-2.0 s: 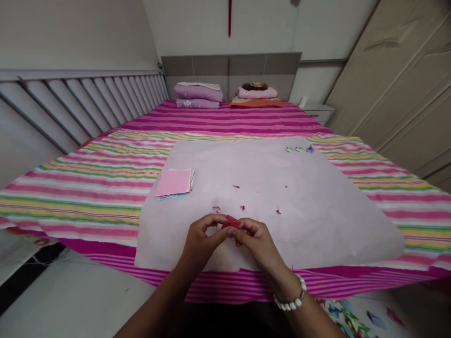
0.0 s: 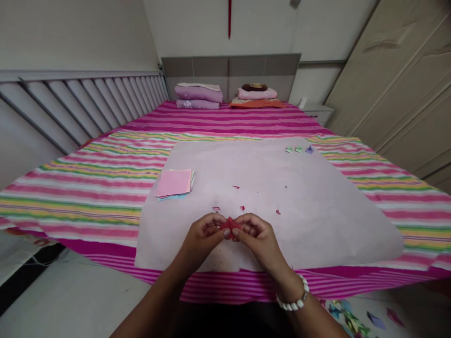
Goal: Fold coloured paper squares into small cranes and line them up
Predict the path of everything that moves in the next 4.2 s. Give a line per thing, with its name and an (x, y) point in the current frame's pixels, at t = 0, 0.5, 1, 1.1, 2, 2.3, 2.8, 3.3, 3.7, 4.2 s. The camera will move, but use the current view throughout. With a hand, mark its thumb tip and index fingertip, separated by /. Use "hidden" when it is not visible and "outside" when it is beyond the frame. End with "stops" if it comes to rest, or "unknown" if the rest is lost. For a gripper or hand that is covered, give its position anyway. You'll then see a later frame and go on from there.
left hand: (231, 230)/(229, 225) (229, 228)/(229, 228) (234, 231)/(231, 228) (234, 230)/(230, 228) (231, 234)/(234, 226) (231, 232)/(233, 225) (230, 230)/(231, 232) (230, 233)/(226, 236) (227, 224)/(226, 230) (225, 219)/(223, 230)
right hand: (232, 229)/(234, 225) (233, 230)/(234, 228) (236, 229)/(234, 226) (233, 230)/(234, 227) (232, 231)/(240, 214) (233, 231)/(240, 218) (232, 230)/(229, 228) (233, 228)/(234, 235) (236, 222)/(236, 230) (234, 225)/(231, 221)

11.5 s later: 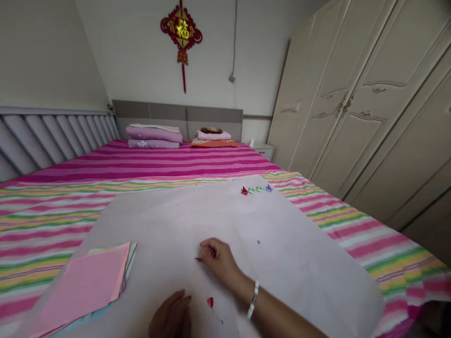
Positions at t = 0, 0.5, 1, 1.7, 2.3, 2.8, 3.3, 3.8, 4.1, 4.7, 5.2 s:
pink paper square: (83, 285) (83, 285) (83, 285) (90, 283) (40, 289) outside outside outside outside outside outside
left hand: (185, 310)/(190, 301) (142, 329)/(148, 317) (109, 308)/(106, 279) (104, 307)/(104, 283) (37, 295)/(41, 312) unknown
right hand: (205, 250)/(200, 247) (185, 311)/(176, 314) (184, 312)/(177, 319) (183, 312)/(177, 320) (183, 313)/(177, 321) (181, 334)/(185, 309) outside outside outside outside outside

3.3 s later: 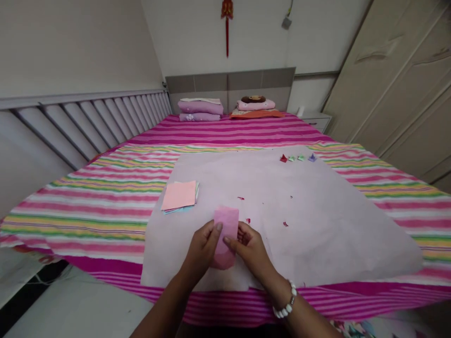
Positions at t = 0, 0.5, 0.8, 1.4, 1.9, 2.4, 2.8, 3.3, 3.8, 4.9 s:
pink paper square: (225, 236) (231, 235) (234, 228) (219, 226) (222, 228) (228, 229) (239, 236) (238, 235) (240, 241) (235, 246)
left hand: (222, 223)/(226, 234) (231, 246)/(228, 234) (213, 223)/(209, 210) (224, 226)/(228, 220) (228, 233)/(236, 231) (237, 240)/(237, 245) (233, 239)/(225, 227) (230, 240)/(231, 224) (232, 240)/(233, 235) (232, 237)/(240, 247)
right hand: (224, 239)/(225, 223) (240, 228)/(240, 229) (247, 229)/(247, 228) (250, 241)/(250, 219) (241, 244)/(239, 242) (238, 239)/(240, 225) (237, 238)/(235, 233) (238, 237)/(236, 232) (246, 230)/(245, 228) (241, 233)/(238, 236)

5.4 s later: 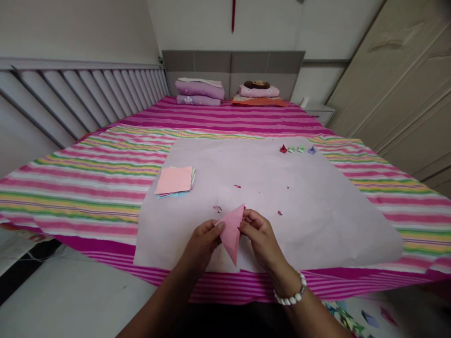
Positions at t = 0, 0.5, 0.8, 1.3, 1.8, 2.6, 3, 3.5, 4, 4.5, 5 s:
pink paper square: (232, 230) (237, 221) (234, 218) (231, 223) (232, 226) (234, 213) (232, 216) (235, 218) (234, 222) (231, 217) (231, 218)
left hand: (227, 222)/(225, 230) (229, 219)/(228, 209) (235, 224)/(231, 209) (228, 228)/(233, 213) (226, 222)/(232, 217) (232, 220)/(228, 221) (231, 224)/(222, 206) (227, 225)/(228, 227) (229, 228)/(229, 234) (227, 227)/(226, 208) (230, 227)/(236, 221)
right hand: (236, 222)/(235, 218) (234, 222)/(233, 220) (235, 225)/(228, 218) (235, 224)/(227, 219) (240, 222)/(234, 219) (232, 223)/(235, 226) (230, 226)/(233, 229) (234, 229)/(234, 230) (235, 227)/(235, 225) (234, 225)/(235, 227) (234, 227)/(232, 229)

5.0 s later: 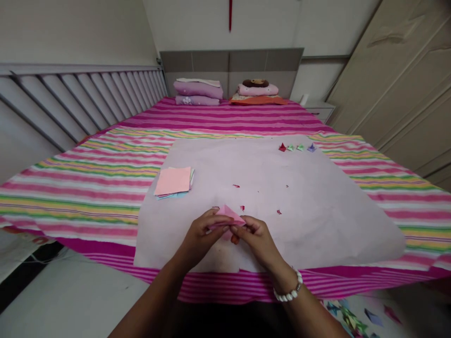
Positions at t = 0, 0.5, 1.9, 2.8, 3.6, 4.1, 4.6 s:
pink paper square: (228, 218) (227, 222) (228, 219) (223, 219) (231, 227) (232, 228) (231, 218)
left hand: (228, 227)/(234, 221) (223, 235)/(237, 226) (224, 225)/(227, 218) (228, 225)/(224, 207) (227, 226)/(227, 224) (226, 228)/(227, 226) (228, 219)/(228, 214)
right hand: (231, 227)/(230, 229) (239, 220)/(233, 230) (234, 225)/(232, 217) (237, 219)/(235, 221) (235, 218)/(233, 224) (235, 220)/(234, 224) (232, 222)/(232, 222)

